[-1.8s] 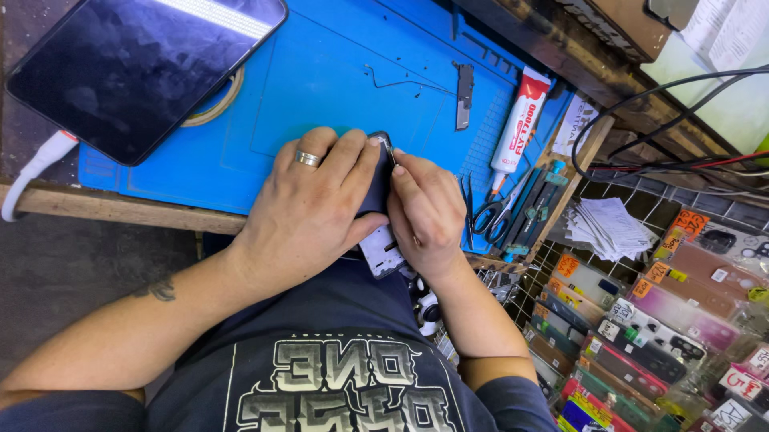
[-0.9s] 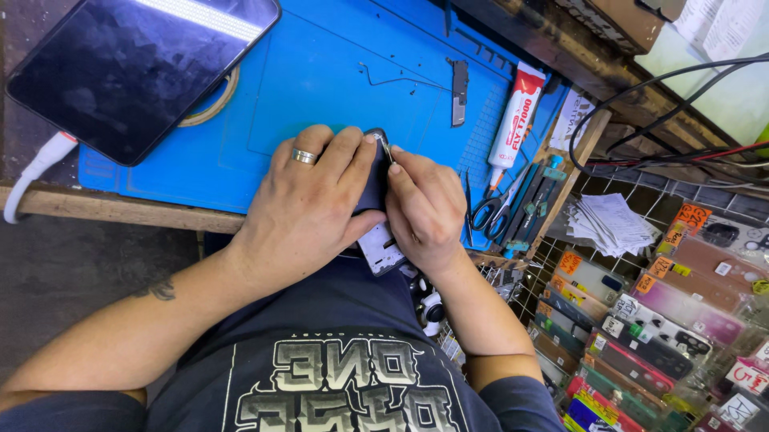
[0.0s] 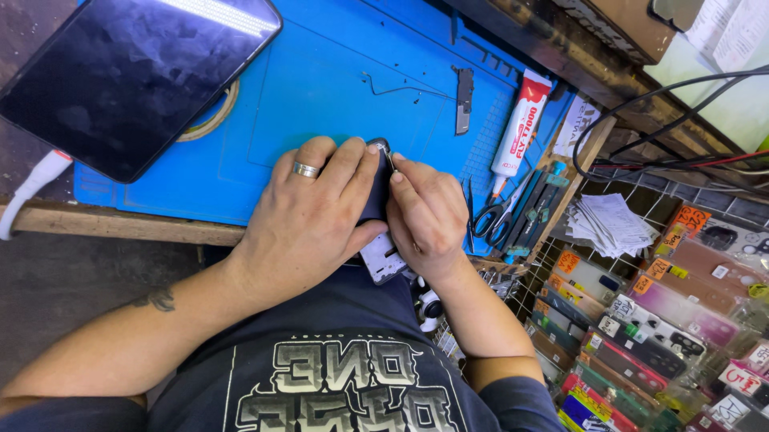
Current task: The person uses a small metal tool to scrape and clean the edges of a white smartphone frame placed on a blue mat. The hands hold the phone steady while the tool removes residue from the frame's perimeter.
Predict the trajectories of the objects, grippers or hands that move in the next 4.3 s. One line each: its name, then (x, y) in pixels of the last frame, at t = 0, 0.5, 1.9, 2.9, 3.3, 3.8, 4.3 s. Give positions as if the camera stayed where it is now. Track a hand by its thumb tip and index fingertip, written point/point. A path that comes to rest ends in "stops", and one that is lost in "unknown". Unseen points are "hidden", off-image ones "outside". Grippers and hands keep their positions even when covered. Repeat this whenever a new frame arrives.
small metal scraper knife: (406, 186) (402, 185) (409, 140) (421, 190) (420, 194) (423, 187) (424, 187)
right hand: (394, 191)/(394, 174) (391, 187)/(390, 167) (394, 143)/(394, 124) (404, 177)/(407, 160) (403, 174)/(407, 163) (407, 169)/(408, 162) (408, 170)/(408, 163)

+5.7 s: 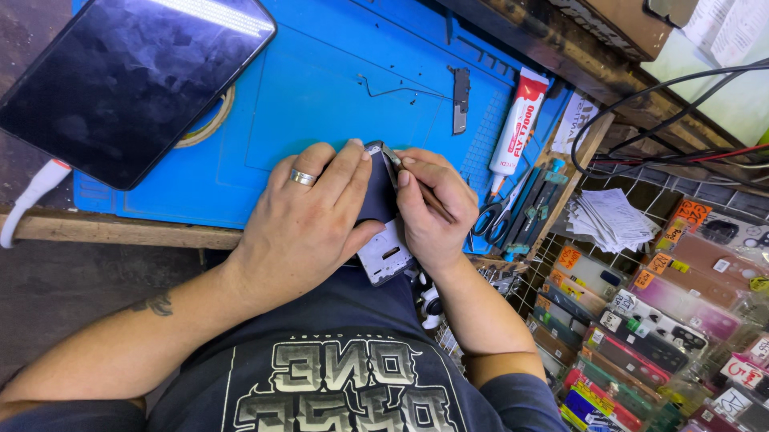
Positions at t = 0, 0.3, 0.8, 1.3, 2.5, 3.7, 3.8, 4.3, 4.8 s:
white smartphone frame: (367, 214) (366, 212) (365, 212) (364, 212) (368, 209) (370, 208) (368, 206) (362, 228) (337, 234)
small metal scraper knife: (421, 186) (418, 183) (418, 184) (415, 183) (388, 120) (476, 212) (474, 212) (432, 195) (402, 197)
left hand: (375, 233)/(363, 156) (375, 233)/(366, 155) (374, 233)/(362, 157) (375, 232)/(363, 155) (377, 228)/(364, 161) (346, 261)/(375, 203) (328, 266)/(372, 215) (334, 268)/(359, 236) (303, 272)/(323, 246)
right hand: (402, 171)/(405, 165) (398, 170)/(400, 162) (401, 171)/(402, 163) (395, 170)/(398, 160) (378, 152)/(369, 127) (472, 216)/(466, 182) (464, 219)/(458, 182) (418, 193)/(415, 175) (390, 196)/(383, 180)

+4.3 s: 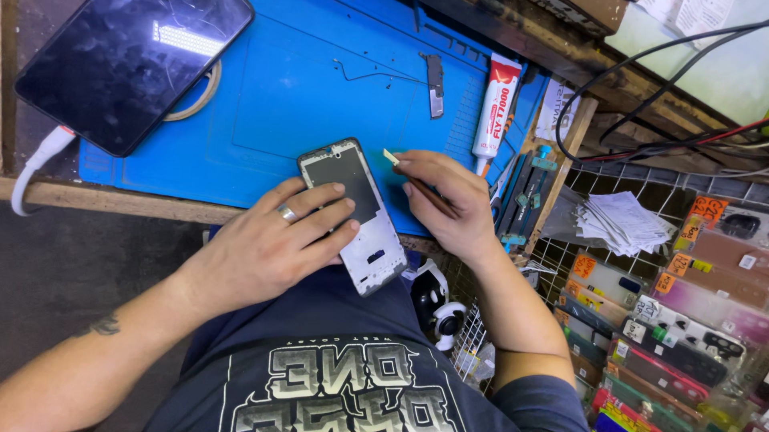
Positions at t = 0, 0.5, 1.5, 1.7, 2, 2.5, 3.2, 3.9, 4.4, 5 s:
white smartphone frame: (352, 216) (330, 227) (329, 228) (328, 227) (328, 227) (326, 232) stops
small metal scraper knife: (422, 186) (392, 188) (383, 180) (379, 179) (383, 180) (383, 180) (388, 180) (383, 178) (394, 187) (385, 180)
left hand: (325, 256)/(349, 224) (297, 263)/(316, 238) (307, 254)/(328, 227) (305, 255)/(326, 226) (309, 252)/(326, 226) (305, 253)/(323, 225) (298, 249)/(318, 218) stops
right hand: (409, 186)/(404, 167) (381, 189)/(372, 171) (374, 187)/(362, 169) (372, 188)/(361, 170) (377, 186)/(366, 171) (376, 185)/(365, 169) (381, 185)/(369, 169) (375, 183)/(364, 166) (380, 184)/(371, 170) (366, 181)/(361, 164)

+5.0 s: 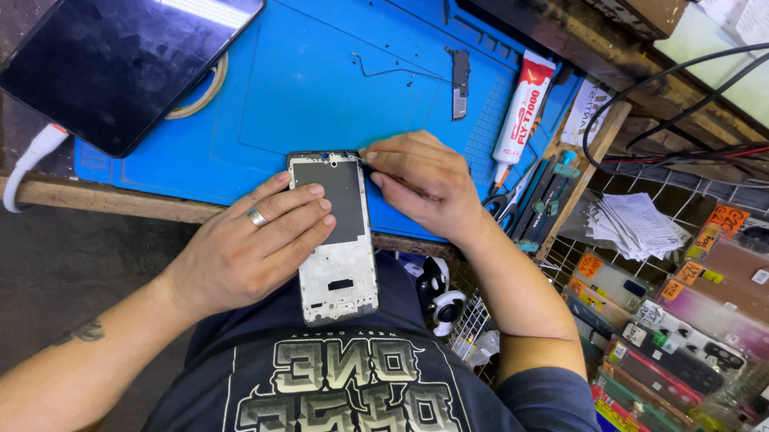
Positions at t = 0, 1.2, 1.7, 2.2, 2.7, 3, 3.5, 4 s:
right hand: (377, 179)/(373, 161) (378, 177)/(377, 164) (388, 182)/(381, 169) (387, 185)/(382, 171) (388, 187)/(381, 173) (381, 183)/(376, 170) (385, 185)/(378, 169) (391, 186)/(384, 170)

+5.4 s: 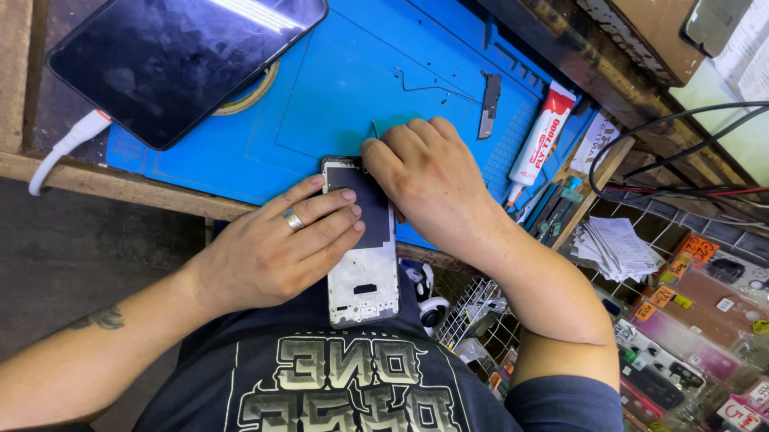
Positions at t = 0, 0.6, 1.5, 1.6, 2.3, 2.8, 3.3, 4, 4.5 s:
small metal scraper knife: (389, 162) (399, 171) (459, 200) (444, 193) (424, 191) (421, 191) (411, 188) (424, 194) (415, 194)
right hand: (385, 173)/(373, 148) (386, 168)/(380, 148) (436, 199)/(428, 175) (425, 192)/(420, 169) (410, 190)/(404, 175) (408, 193)/(399, 178) (398, 191)/(390, 177) (401, 188)/(403, 177) (389, 189)/(390, 175)

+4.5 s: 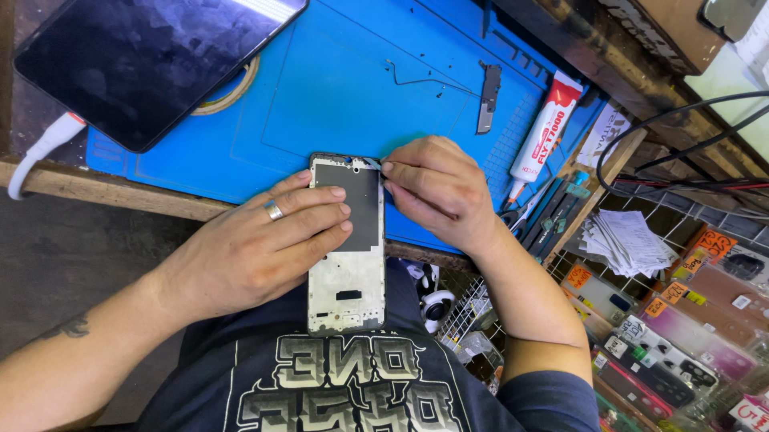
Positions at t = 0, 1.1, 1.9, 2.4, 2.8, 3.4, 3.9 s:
small metal scraper knife: (412, 191) (412, 192) (419, 190) (424, 192) (423, 184) stops
right hand: (386, 186)/(386, 172) (389, 187)/(388, 173) (402, 190)/(396, 177) (406, 188)/(403, 175) (402, 194)/(392, 183) stops

